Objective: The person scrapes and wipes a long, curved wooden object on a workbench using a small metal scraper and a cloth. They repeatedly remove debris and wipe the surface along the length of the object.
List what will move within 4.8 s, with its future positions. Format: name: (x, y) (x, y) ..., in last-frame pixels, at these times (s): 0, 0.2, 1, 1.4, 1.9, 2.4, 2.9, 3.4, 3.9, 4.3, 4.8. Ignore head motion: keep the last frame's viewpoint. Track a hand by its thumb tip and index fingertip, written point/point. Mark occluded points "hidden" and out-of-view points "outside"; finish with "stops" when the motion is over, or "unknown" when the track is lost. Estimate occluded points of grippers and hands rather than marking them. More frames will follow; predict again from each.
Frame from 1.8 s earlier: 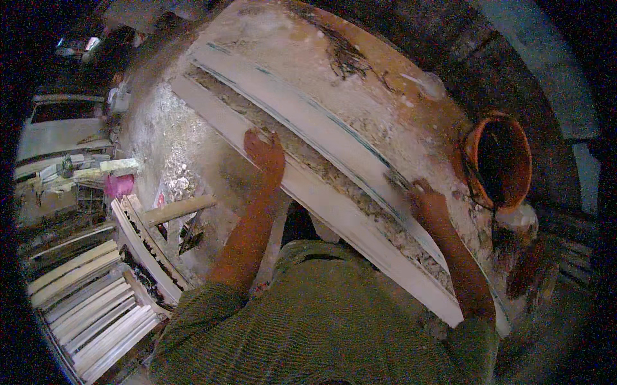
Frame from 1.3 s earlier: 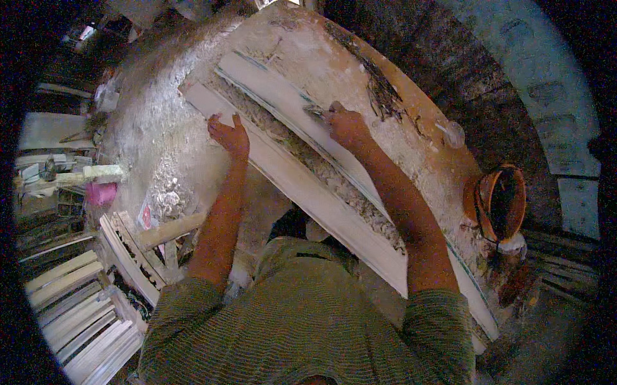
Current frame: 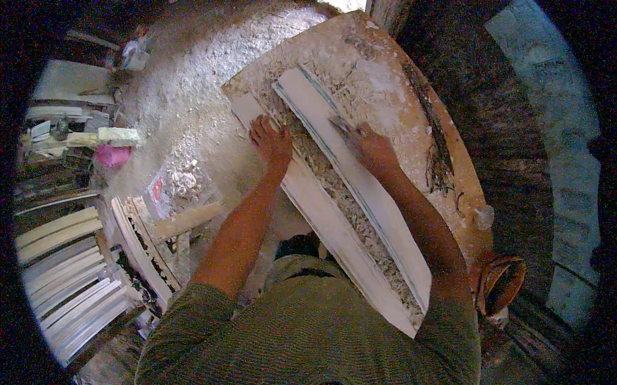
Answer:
small metal scraper: (342, 126) (329, 111) (322, 97) (304, 70) (299, 64) (366, 142) (421, 233) (415, 217) (456, 310) (459, 332) (452, 344)
left hand: (283, 126)/(264, 116) (282, 126)/(264, 117) (285, 133)/(265, 122) (250, 99)/(252, 92) (284, 65)/(296, 58) (348, 135)/(357, 131) (412, 231)/(415, 225) (406, 214)/(410, 208) (454, 308)/(454, 301) (456, 333)/(459, 328) (449, 344)/(451, 339)
right hand: (357, 148)/(354, 136) (342, 130)/(341, 119) (328, 106)/(331, 103) (295, 81)/(304, 78) (345, 181)/(362, 174) (323, 224)/(333, 223) (328, 282)/(335, 282) (246, 302)/(248, 303) (290, 307)/(293, 307) (307, 345)/(306, 344) (335, 355)/(335, 353)

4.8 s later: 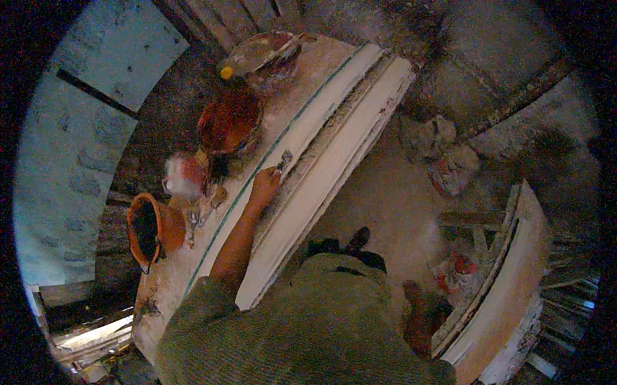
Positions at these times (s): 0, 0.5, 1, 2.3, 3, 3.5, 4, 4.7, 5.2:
small metal scraper: (284, 160) (338, 91) (352, 84) (351, 89) (382, 74) (335, 107) (362, 80) (344, 106) (258, 219)
left hand: (280, 171)/(279, 169) (335, 97)/(329, 102) (351, 95)/(347, 97) (353, 96)/(348, 91) (315, 197)/(301, 204) (325, 201)/(312, 225) (331, 184)/(314, 206) (310, 237)/(298, 241) (303, 216)/(287, 223)
right hand: (402, 286)/(404, 282) (432, 248)/(432, 246) (440, 228)/(439, 226) (437, 118)/(434, 115) (395, 72)/(384, 67) (343, 96)/(335, 99) (370, 73)/(361, 80) (355, 100)/(349, 101) (269, 213)/(267, 211)

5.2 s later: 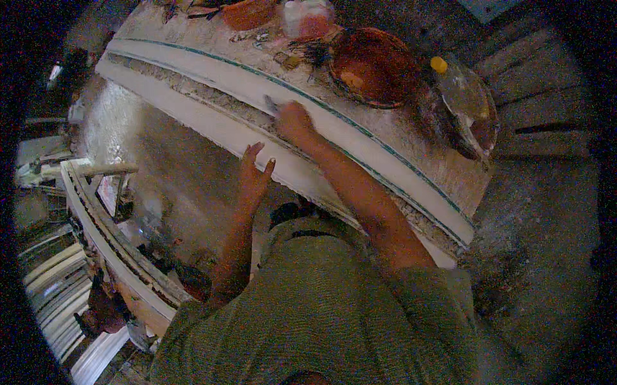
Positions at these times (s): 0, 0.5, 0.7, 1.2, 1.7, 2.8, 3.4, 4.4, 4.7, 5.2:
small metal scraper: (272, 105) (370, 169) (296, 120) (352, 153) (212, 79) (228, 84) (188, 63) (154, 56) (200, 86) (202, 81)
left hand: (273, 160)/(263, 143) (241, 197)/(227, 185) (254, 184)/(238, 172) (247, 175)/(234, 161) (219, 133)/(207, 118) (217, 133)/(209, 118) (229, 132)/(219, 115) (144, 133)/(146, 127) (134, 141)/(138, 139) (131, 98)/(135, 92)
right hand: (279, 117)/(283, 114) (374, 180)/(367, 166) (310, 133)/(311, 124) (358, 169)/(361, 164) (210, 86)/(223, 80) (235, 87)/(239, 84) (192, 66)/(196, 57) (156, 60)/(166, 57) (197, 96)/(201, 88) (204, 91)/(203, 78)

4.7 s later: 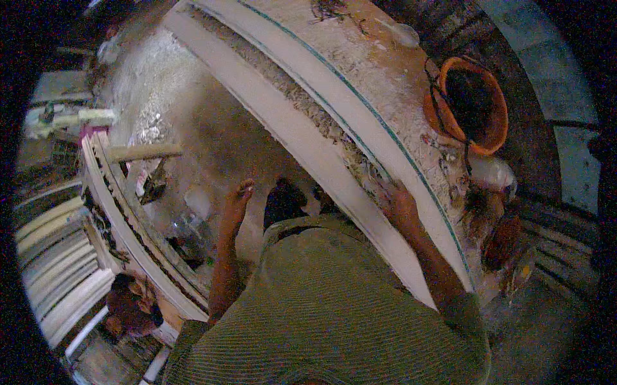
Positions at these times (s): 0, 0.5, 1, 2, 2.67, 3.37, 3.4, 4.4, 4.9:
small metal scraper: (382, 183) (385, 178) (279, 54) (248, 24) (290, 60) (298, 72) (293, 67) (215, 4) (223, 9)
left hand: (252, 189)/(252, 182) (258, 126)/(263, 117) (261, 121)/(259, 103) (242, 101)/(236, 80) (210, 90)/(204, 74) (186, 83)/(184, 73) (185, 82)/(183, 73) (160, 106)/(156, 98) (163, 104)/(159, 95)
right hand: (379, 199)/(380, 184) (387, 195)/(389, 177) (286, 63)/(288, 54) (250, 34)/(261, 31) (293, 72)/(292, 60) (292, 75)/(298, 81) (289, 72)/(295, 78) (219, 3)/(227, 1) (227, 13)/(229, 12)

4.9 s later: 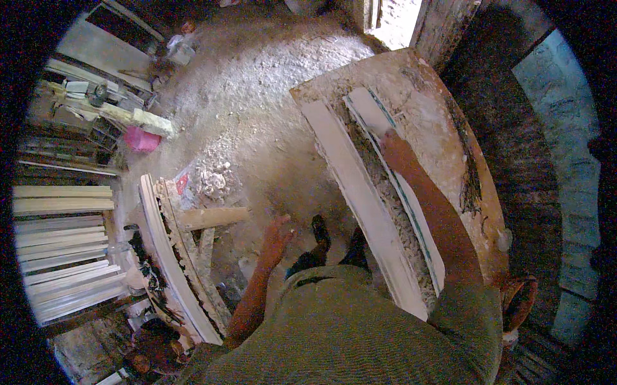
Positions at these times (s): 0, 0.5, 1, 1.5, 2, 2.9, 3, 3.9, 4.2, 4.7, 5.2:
small metal scraper: (378, 134) (398, 124) (398, 274) (382, 230) (406, 289) (398, 251) (380, 214) (382, 205) (365, 182) (364, 179) (334, 127)
left hand: (292, 233)/(287, 216) (292, 238)/(289, 222) (350, 209)/(359, 197) (366, 224)/(375, 212) (365, 242)/(376, 221) (337, 225)/(336, 202) (330, 227)/(328, 204) (305, 182)/(305, 166) (314, 181)/(313, 164) (283, 184)/(278, 171) (279, 157)/(277, 143)
right hand: (383, 146)/(383, 143) (395, 124)/(399, 120) (397, 295)/(403, 283) (377, 254)/(382, 236) (400, 307)/(408, 296) (403, 268)/(403, 256) (389, 228)/(388, 219) (389, 222)/(388, 212) (373, 194)/(373, 182) (371, 197)/(375, 191) (337, 138)/(340, 134)

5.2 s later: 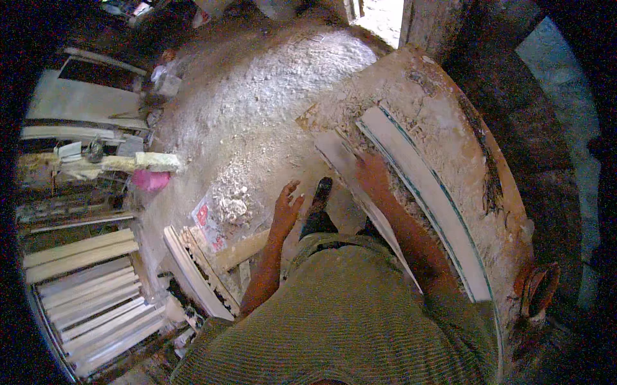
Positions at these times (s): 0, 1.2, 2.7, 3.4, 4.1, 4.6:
small metal scraper: (351, 152) (379, 122) (378, 114) (382, 109) (382, 113) (366, 126)
left hand: (302, 197)/(297, 182) (375, 164)/(380, 140) (373, 161)/(381, 141) (374, 160)/(380, 140) (375, 160)/(381, 143) (372, 163)/(378, 147)
right hand: (357, 164)/(358, 158) (394, 136)/(393, 131) (392, 122)/(392, 118) (395, 117)/(395, 116) (399, 118)/(400, 116) (384, 136)/(380, 130)

